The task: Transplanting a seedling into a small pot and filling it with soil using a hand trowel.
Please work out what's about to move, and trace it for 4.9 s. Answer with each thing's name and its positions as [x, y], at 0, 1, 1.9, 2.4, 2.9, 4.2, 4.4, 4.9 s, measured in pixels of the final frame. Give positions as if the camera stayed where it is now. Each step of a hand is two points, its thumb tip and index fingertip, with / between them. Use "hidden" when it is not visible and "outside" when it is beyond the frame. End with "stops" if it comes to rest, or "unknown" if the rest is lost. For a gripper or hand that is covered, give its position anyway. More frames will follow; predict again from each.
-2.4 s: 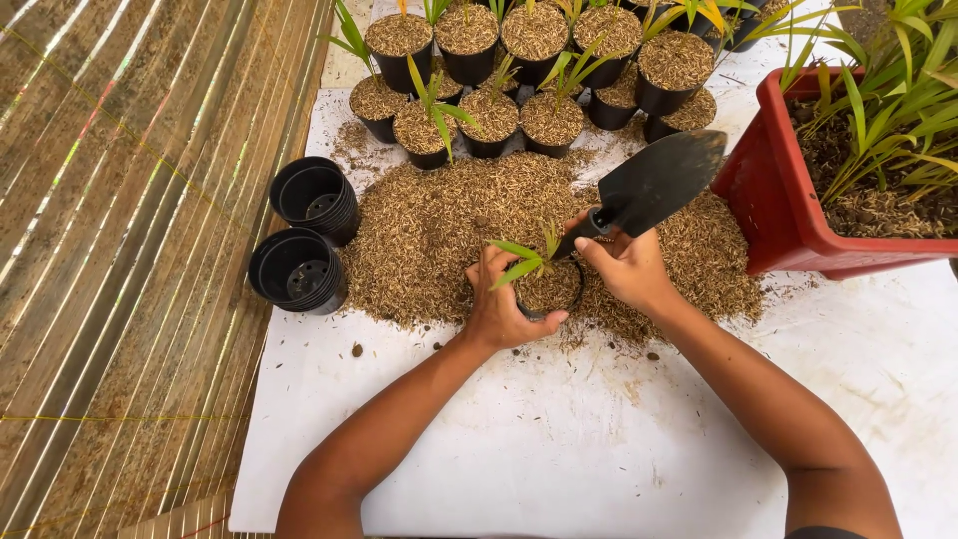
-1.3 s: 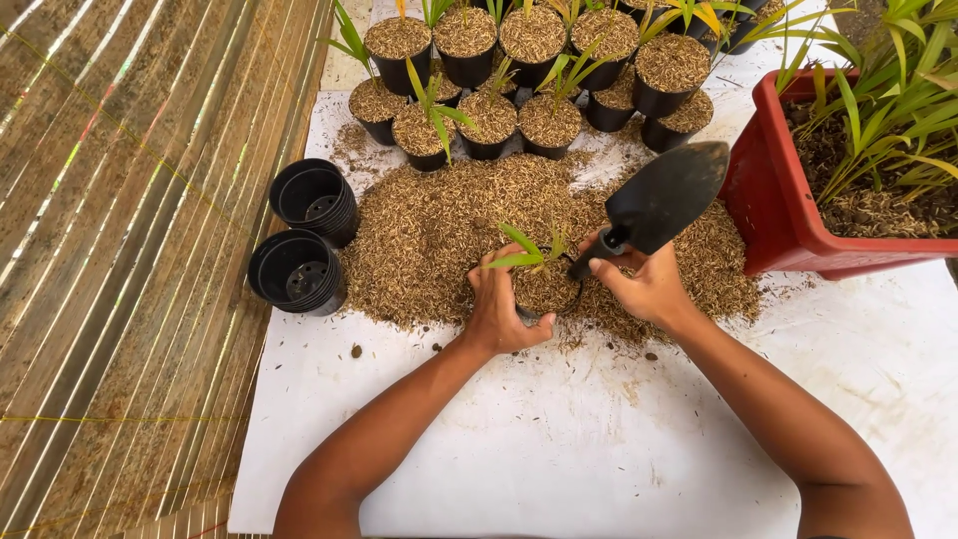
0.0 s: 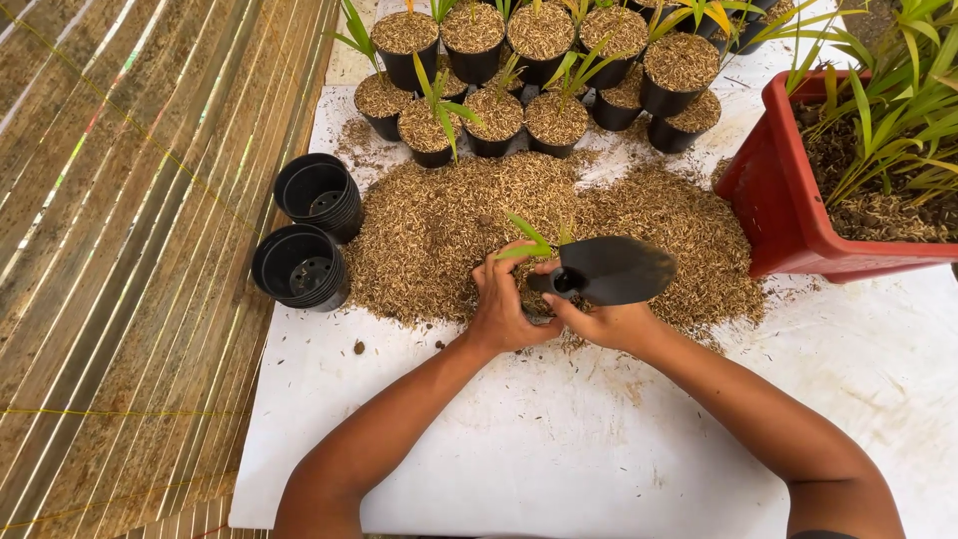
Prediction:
black hand trowel: [599, 273] [668, 248] [639, 187] [611, 203] [635, 241] [647, 176] [676, 212] [664, 237]
right hand: [538, 289]/[534, 265] [589, 277]/[593, 252] [670, 211]/[673, 191] [646, 223]/[640, 206] [678, 279]/[670, 255] [634, 236]/[627, 228] [613, 263]/[615, 236] [591, 272]/[598, 243]

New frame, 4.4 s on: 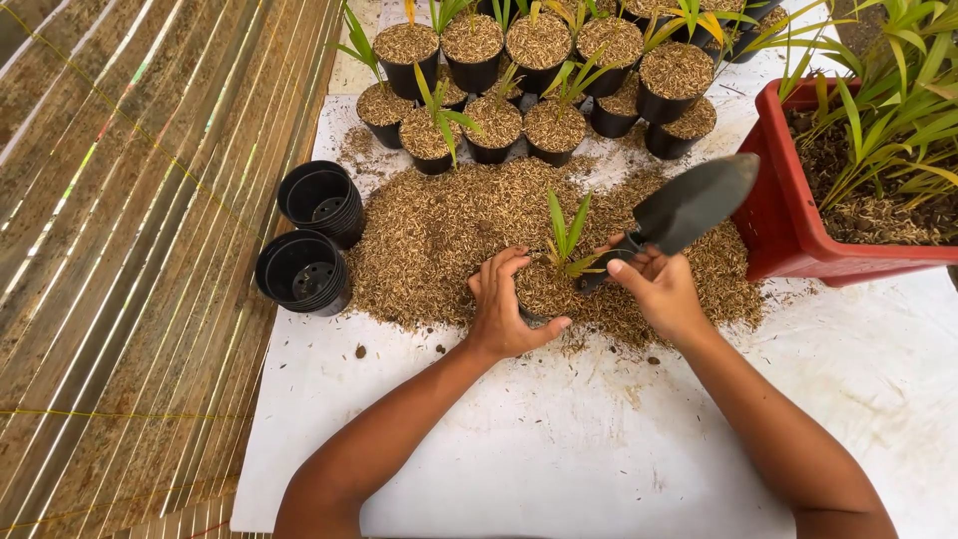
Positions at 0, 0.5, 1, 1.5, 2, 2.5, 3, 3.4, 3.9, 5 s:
black hand trowel: [671, 216] [659, 240] [653, 218] [649, 205] [664, 224] [662, 251] [682, 257] [678, 243] [623, 189] [619, 226]
left hand: [566, 320]/[530, 262] [565, 318]/[530, 262] [547, 317]/[524, 265] [535, 318]/[529, 265] [544, 321]/[526, 267] [556, 319]/[520, 269] [561, 320]/[522, 269] [560, 321]/[523, 270] [548, 322]/[523, 271] [566, 322]/[518, 264]
right hand: [609, 266]/[611, 239] [588, 275]/[595, 246] [587, 255]/[592, 228] [575, 245]/[579, 212] [594, 268]/[596, 242] [585, 292]/[594, 262] [600, 280]/[608, 258] [596, 269]/[606, 246] [643, 234]/[644, 218] [658, 258]/[650, 238]

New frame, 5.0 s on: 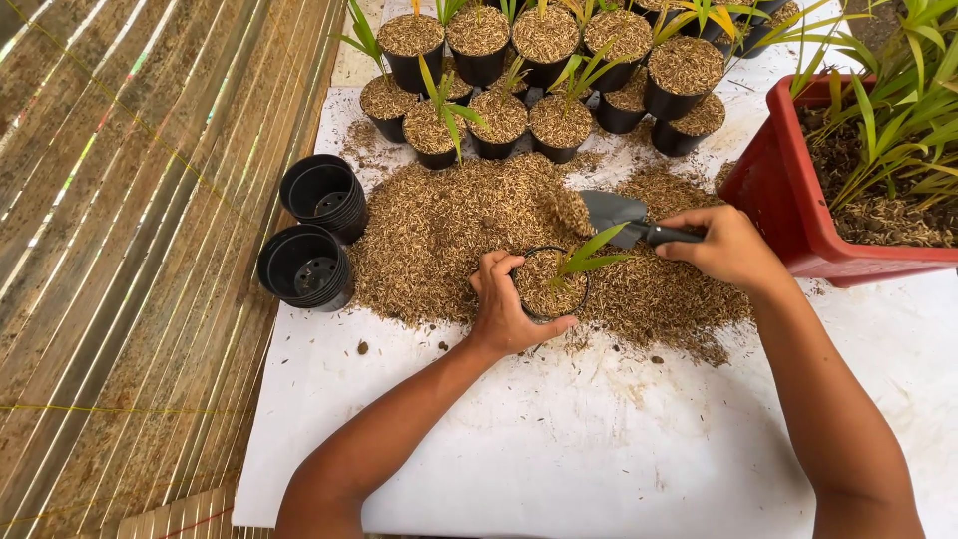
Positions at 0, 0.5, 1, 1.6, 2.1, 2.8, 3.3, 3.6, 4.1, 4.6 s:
black hand trowel: [626, 223] [627, 254] [619, 244] [673, 197] [657, 207] [655, 201] [642, 185] [641, 229] [612, 235] [608, 241]
left hand: [572, 320]/[523, 260] [556, 315]/[524, 262] [547, 314]/[523, 262] [573, 321]/[524, 249] [563, 316]/[525, 260] [547, 318]/[534, 262] [568, 321]/[530, 258] stops
right hand: [665, 256]/[658, 235] [664, 285]/[660, 257] [665, 267]/[657, 244] [606, 257]/[606, 230] [593, 255]/[594, 228] [588, 248]/[591, 222] [624, 241]/[629, 226] [673, 251]/[675, 238] [637, 255]/[637, 243] [633, 265]/[635, 252]

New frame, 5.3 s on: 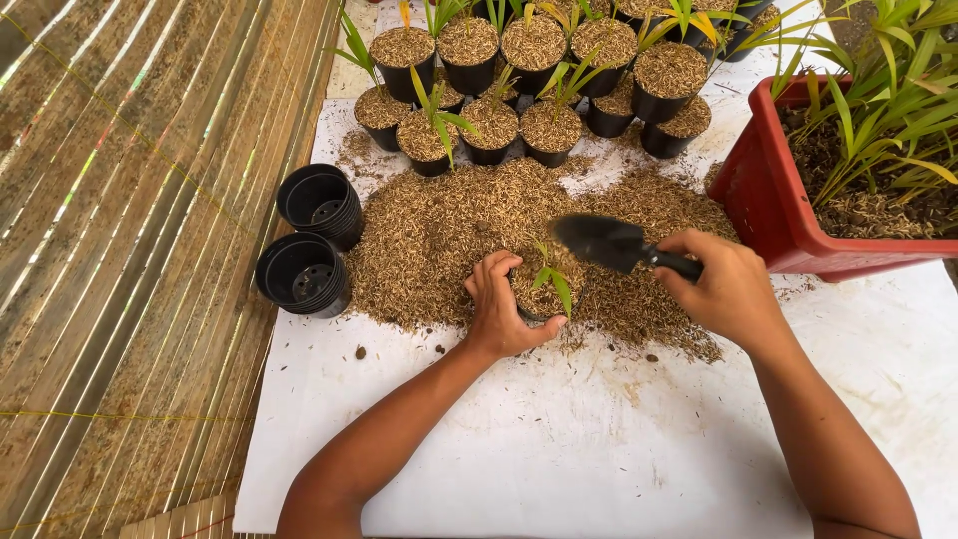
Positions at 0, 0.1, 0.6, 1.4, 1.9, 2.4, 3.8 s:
black hand trowel: [620, 246] [636, 234] [599, 286] [601, 282] [602, 285] [610, 250] [631, 230]
right hand: [665, 277]/[658, 252] [674, 271]/[676, 249] [630, 322]/[618, 311] [640, 323]/[622, 306] [635, 320]/[618, 311] [648, 283]/[639, 257] [672, 271]/[667, 236]

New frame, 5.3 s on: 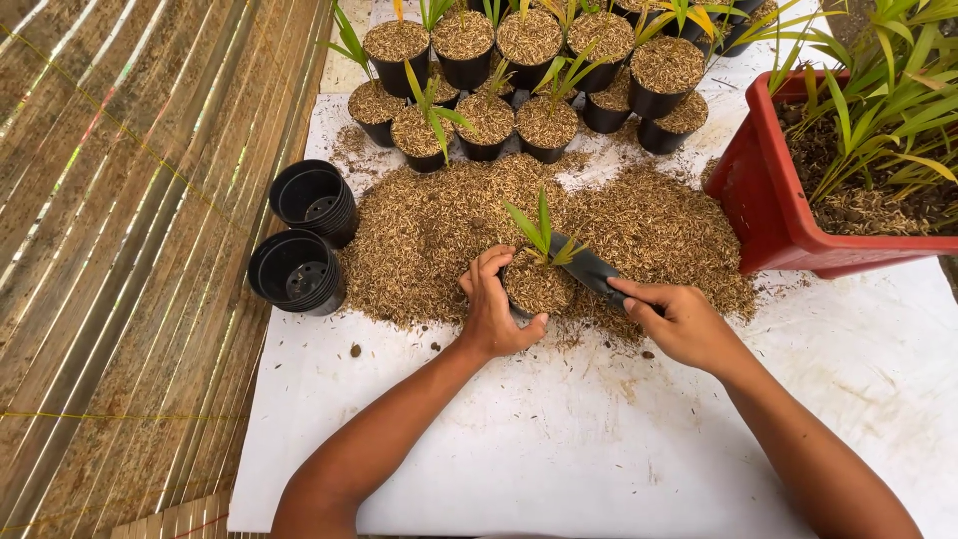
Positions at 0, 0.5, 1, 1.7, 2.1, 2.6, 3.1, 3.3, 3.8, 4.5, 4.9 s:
black hand trowel: [597, 275] [630, 202] [590, 211] [624, 229] [600, 285] [596, 284] [588, 277] [583, 279] [580, 272] [586, 271] [599, 210]
right hand: [634, 303]/[614, 286] [658, 224]/[663, 212] [619, 220]/[619, 212] [668, 257]/[661, 231] [636, 321]/[618, 302] [624, 319]/[608, 309] [628, 308]/[612, 301] [614, 317]/[600, 300] [623, 301]/[604, 290] [625, 294]/[607, 281] [628, 222]/[631, 210]

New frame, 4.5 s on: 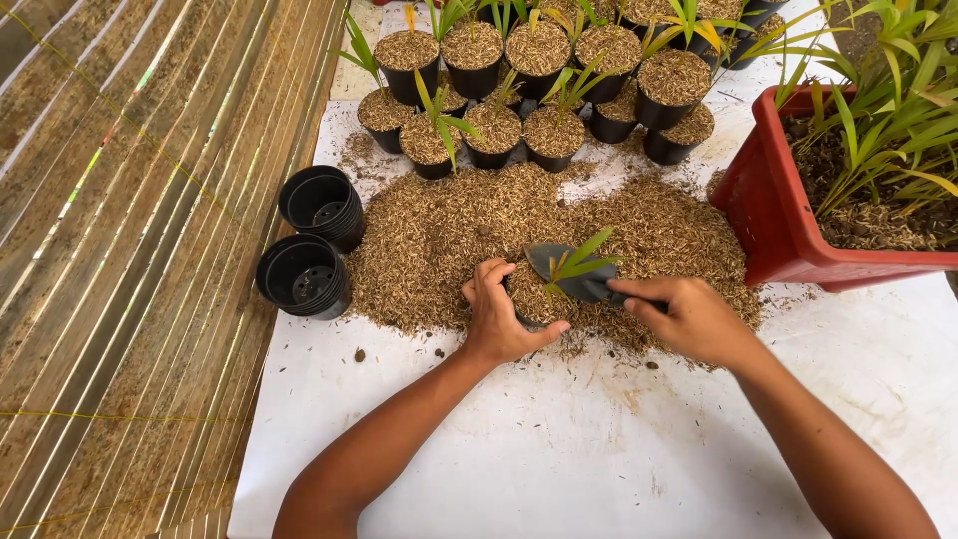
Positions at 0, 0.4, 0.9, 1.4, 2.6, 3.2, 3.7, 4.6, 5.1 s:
black hand trowel: [593, 280] [606, 220] [620, 228] [608, 269] [591, 283] [586, 284] [586, 284] [587, 280] [580, 278]
left hand: [562, 324]/[514, 269] [552, 324]/[517, 269] [554, 321]/[514, 270] [562, 323]/[519, 268] [558, 326]/[519, 266] [562, 326]/[514, 267] [560, 327]/[515, 264] [541, 321]/[510, 256] [551, 324]/[510, 260]
right hand: [632, 304]/[614, 290] [635, 232]/[638, 220] [659, 250]/[652, 233] [645, 308]/[626, 286] [618, 324]/[607, 316] [613, 329]/[604, 315] [616, 327]/[611, 319] [617, 314]/[607, 301] [615, 309]/[601, 295]

